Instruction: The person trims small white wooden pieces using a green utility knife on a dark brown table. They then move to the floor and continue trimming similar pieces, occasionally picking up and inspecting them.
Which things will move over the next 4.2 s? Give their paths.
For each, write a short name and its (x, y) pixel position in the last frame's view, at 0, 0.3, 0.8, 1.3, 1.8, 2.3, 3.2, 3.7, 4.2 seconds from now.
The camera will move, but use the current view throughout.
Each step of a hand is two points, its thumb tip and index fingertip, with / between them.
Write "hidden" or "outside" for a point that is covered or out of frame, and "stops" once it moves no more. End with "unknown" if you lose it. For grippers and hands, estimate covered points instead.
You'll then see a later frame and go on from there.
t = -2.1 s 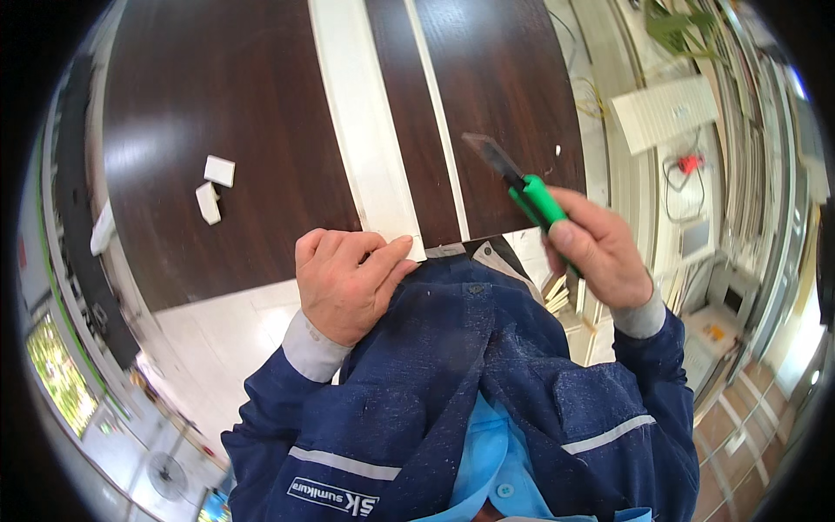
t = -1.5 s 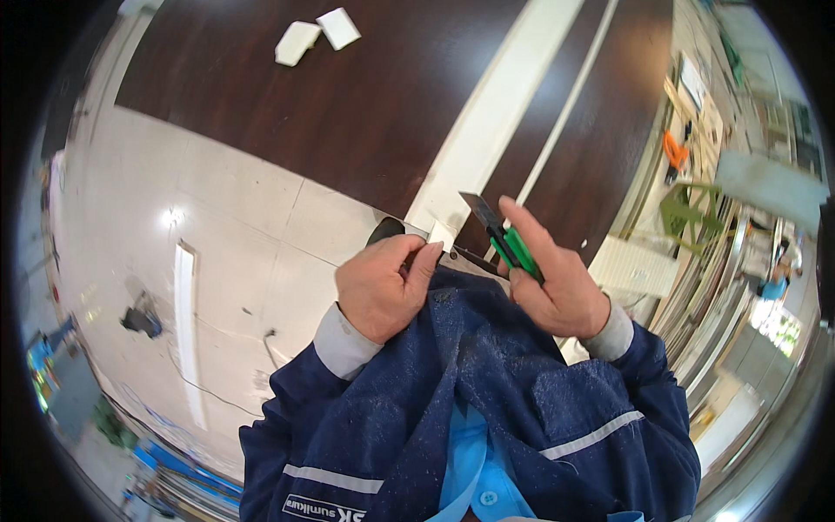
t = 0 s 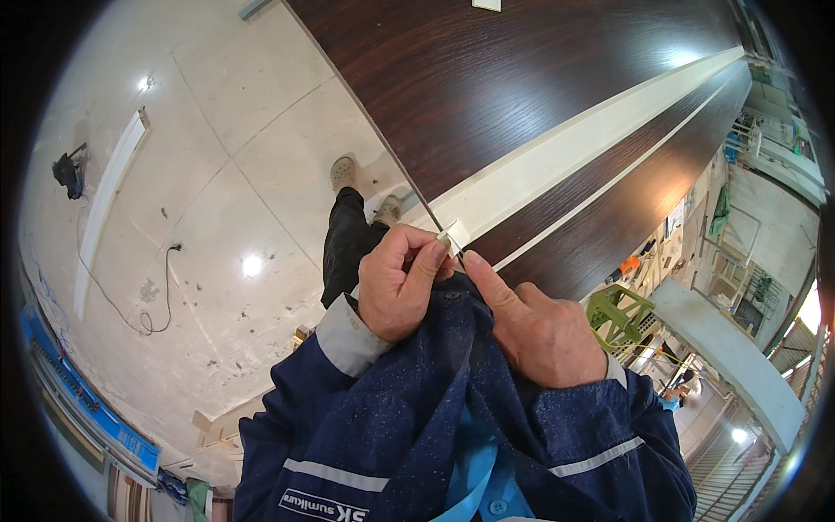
green utility knife: (468, 268) (477, 279) (478, 282) (481, 283) (484, 287) (484, 288) (472, 273) (467, 266) (466, 265)

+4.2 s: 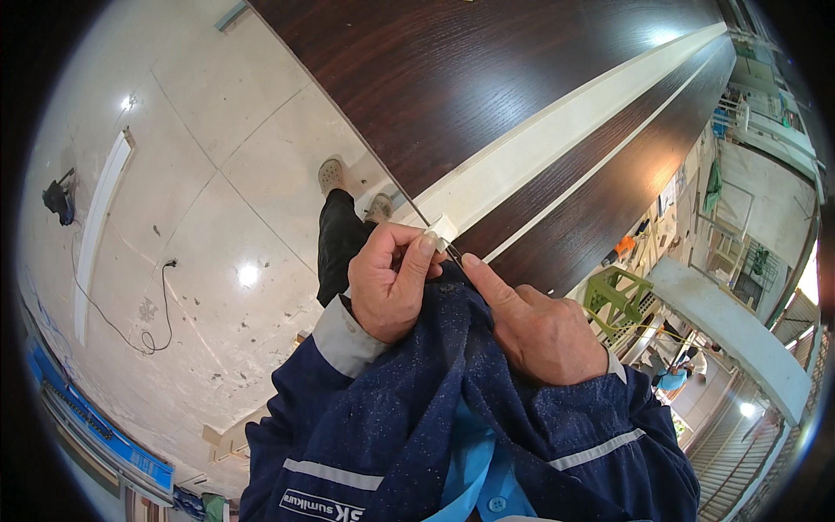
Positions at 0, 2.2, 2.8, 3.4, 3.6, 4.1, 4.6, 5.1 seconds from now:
green utility knife: (458, 258) (475, 290) (474, 278) (457, 261) (453, 253) (456, 257) (554, 250) (562, 224)
small white wooden piece: (442, 231) (441, 240) (442, 236) (442, 232) (442, 231) (443, 230) (436, 224) (434, 278)
right hand: (501, 320)/(471, 260) (492, 319)/(473, 256) (494, 305)/(473, 244) (496, 312)/(469, 250) (497, 311)/(472, 249) (499, 320)/(477, 259) (545, 275)/(565, 218) (494, 281)/(482, 270)

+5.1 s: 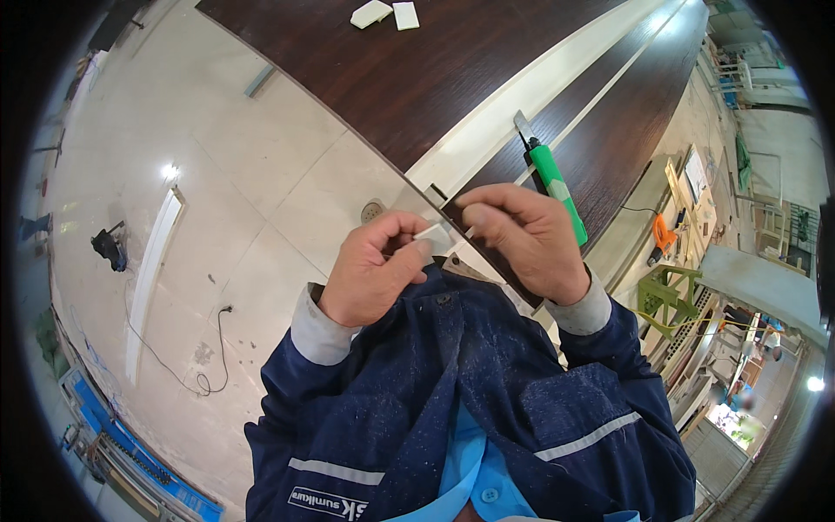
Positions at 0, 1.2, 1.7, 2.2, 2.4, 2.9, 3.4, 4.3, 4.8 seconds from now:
small white wooden piece: (434, 239) (433, 266) (447, 280) (466, 294) (457, 288) (437, 295) (441, 287) (435, 270) (436, 269)
left hand: (422, 242)/(429, 233) (418, 250)/(425, 282) (438, 245)/(440, 279) (448, 262)/(456, 297) (447, 287)/(451, 268) (414, 301)/(415, 287) (429, 298)/(421, 283) (429, 284)/(414, 278) (425, 288)/(420, 254)
right hand: (478, 222)/(469, 218) (440, 260)/(440, 289) (459, 255)/(462, 292) (485, 275)/(477, 310) (471, 259)/(475, 306) (463, 289)/(455, 310) (454, 300)/(462, 286) (446, 286)/(460, 273) (459, 286)/(442, 240)

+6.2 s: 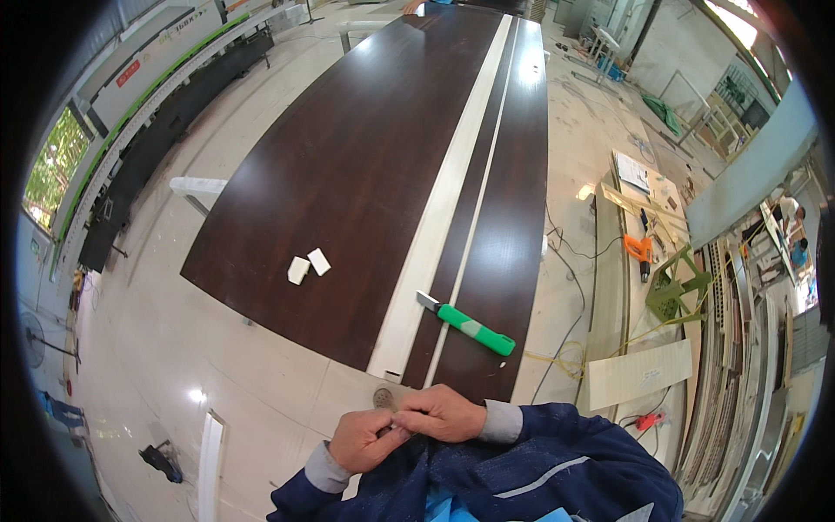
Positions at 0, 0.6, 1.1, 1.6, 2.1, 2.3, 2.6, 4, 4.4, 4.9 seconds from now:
green utility knife: (470, 326) (470, 326) (470, 326) (470, 326) (470, 326) (470, 326) (470, 326) (471, 505) outside outside
small white wooden piece: (393, 424) (346, 410) (309, 396) (302, 410) (321, 388) (320, 396) (319, 384) (458, 474) (501, 521) outside
left hand: (404, 433)/(400, 431) (324, 413)/(326, 410) (301, 400)/(302, 404) (297, 404)/(295, 420) (314, 396)/(325, 384) (315, 402)/(323, 389) (313, 389)/(313, 379) (442, 475)/(450, 472) (486, 520)/(497, 520) outside/(525, 521)
right hand: (397, 421)/(406, 423) (320, 405)/(334, 409) (307, 406)/(325, 411) (304, 416)/(320, 420) (321, 390)/(323, 410) (324, 393)/(326, 415) (380, 357)/(394, 332) (465, 513)/(475, 501) outside outside

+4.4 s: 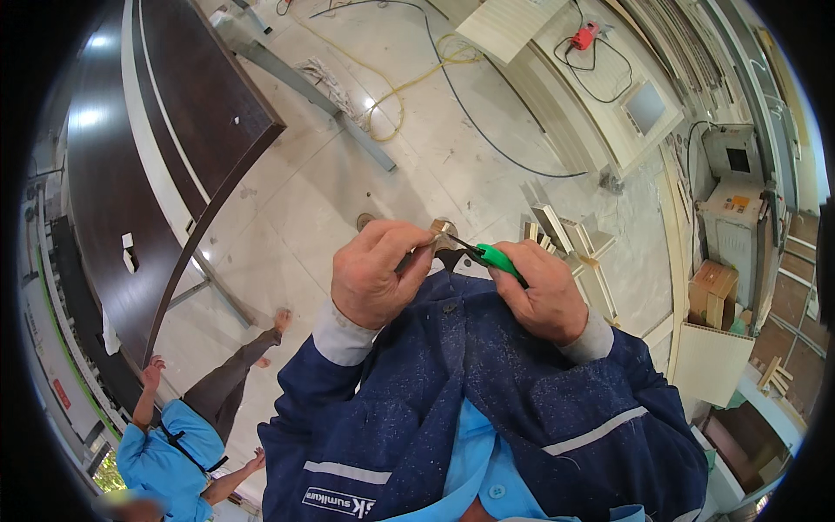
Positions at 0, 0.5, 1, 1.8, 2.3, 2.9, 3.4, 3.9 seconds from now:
green utility knife: (494, 258) (520, 245) (421, 217) (222, 233) (222, 213) (241, 200) stops
small white wooden piece: (440, 231) (454, 218) (372, 252) (209, 262) (205, 241) (205, 228) stops
left hand: (423, 247)/(424, 235) (451, 233)/(446, 202) (357, 253)/(366, 235) (200, 264)/(209, 252) (204, 255)/(192, 243) (203, 243)/(196, 233) (205, 243)/(196, 230) (203, 236)/(198, 229)
right hand: (496, 274)/(493, 251) (509, 263)/(510, 251) (383, 239)/(384, 246) (207, 256)/(219, 258) (208, 232)/(218, 238) (222, 225)/(232, 223) stops

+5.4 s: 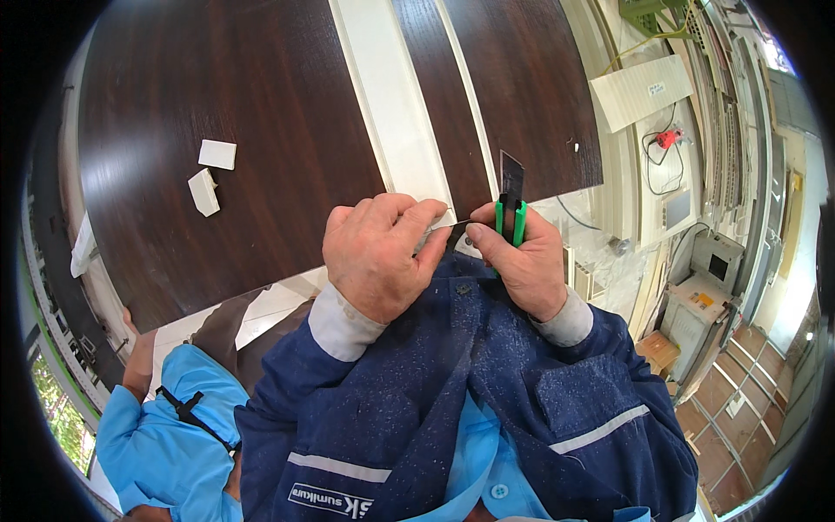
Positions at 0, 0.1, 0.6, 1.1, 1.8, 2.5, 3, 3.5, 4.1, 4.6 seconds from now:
green utility knife: (510, 219) (510, 220) (541, 253) (558, 307) (575, 313) (597, 331) (576, 292) (548, 125) (549, 108) (549, 108)
small white wooden piece: (445, 218) (446, 218) (486, 257) (551, 279) (595, 329) (588, 308) (604, 352) (539, 326) (441, 284) (441, 246)
left hand: (437, 234)/(436, 213) (437, 233)/(437, 214) (494, 270)/(490, 250) (548, 285)/(550, 272) (593, 327)/(599, 322) (579, 310)/(591, 301) (598, 339)/(604, 332) (508, 306)/(495, 307) (461, 310)/(438, 268) (429, 259)/(423, 239)
right hand: (473, 231)/(474, 222) (473, 231)/(474, 222) (503, 264)/(499, 252) (548, 312)/(559, 305) (570, 317)/(576, 320) (590, 333)/(600, 328) (571, 296)/(578, 294) (552, 143)/(562, 103) (453, 273)/(443, 276) (458, 235)/(454, 242)

